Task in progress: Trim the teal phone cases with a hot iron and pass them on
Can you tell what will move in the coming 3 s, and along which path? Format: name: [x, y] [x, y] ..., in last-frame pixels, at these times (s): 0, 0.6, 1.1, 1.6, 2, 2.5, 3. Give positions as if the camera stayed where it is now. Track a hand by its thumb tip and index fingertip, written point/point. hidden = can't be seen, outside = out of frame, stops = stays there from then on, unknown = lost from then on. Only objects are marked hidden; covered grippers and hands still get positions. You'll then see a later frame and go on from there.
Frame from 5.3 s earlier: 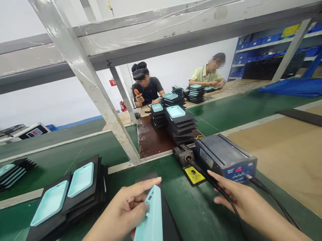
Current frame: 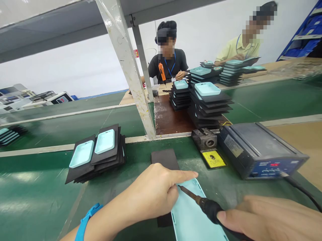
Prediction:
black soldering iron: hidden hidden hidden hidden [190, 174] [222, 169] [212, 165]
teal phone case: [195, 216] [194, 215] [193, 214] [167, 180] [168, 178] [171, 140] [173, 119]
black foam sheet: [165, 181] [165, 181] [165, 181] [165, 181] [170, 184] [174, 144] [176, 121]
left hand: [168, 187]/[199, 175] [168, 186]/[198, 175] [167, 185]/[197, 174] [154, 163]/[164, 154] [165, 183]/[149, 162] unknown

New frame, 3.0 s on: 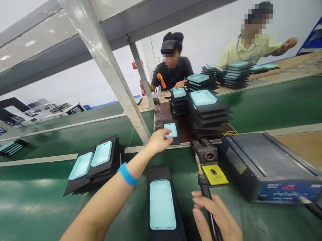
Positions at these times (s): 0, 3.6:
teal phone case: [171, 130] [163, 138]
black foam sheet: [171, 133] [163, 141]
left hand: [170, 140]/[170, 134] [147, 183]/[158, 172]
right hand: [195, 213]/[194, 204] [202, 217]/[194, 200]

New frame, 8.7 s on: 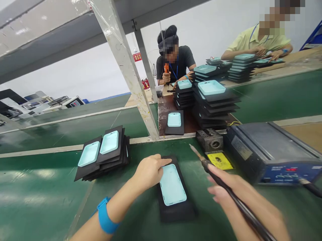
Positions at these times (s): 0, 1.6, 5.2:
black soldering iron: [211, 171] [222, 166] [218, 170]
teal phone case: [172, 184] [176, 116] [176, 119]
teal phone case: hidden [179, 176] [171, 185]
black foam sheet: [174, 190] [176, 118] [176, 123]
left hand: [157, 168]/[171, 160] [174, 119]/[170, 108] [158, 169]/[171, 165]
right hand: [219, 190]/[210, 171] [211, 181]/[210, 174] [225, 190]/[216, 171]

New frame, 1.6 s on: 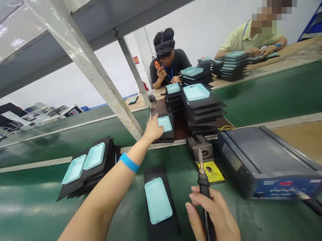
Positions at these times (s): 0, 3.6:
black soldering iron: [204, 187] [194, 198]
teal phone case: [165, 124] [151, 137]
black foam sheet: [165, 127] [152, 140]
left hand: [162, 128]/[158, 116] [144, 186]/[159, 179]
right hand: [192, 205]/[190, 198] [199, 226]/[192, 200]

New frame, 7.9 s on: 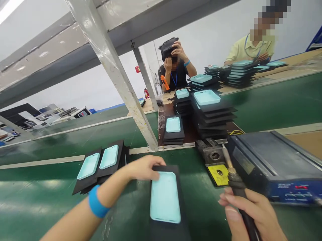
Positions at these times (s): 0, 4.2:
black soldering iron: [237, 189] [227, 190]
teal phone case: [165, 197] [190, 209]
black foam sheet: [167, 203] [193, 221]
left hand: [154, 178]/[163, 172] [172, 185]/[186, 183]
right hand: [225, 205]/[222, 197] [236, 215]/[229, 196]

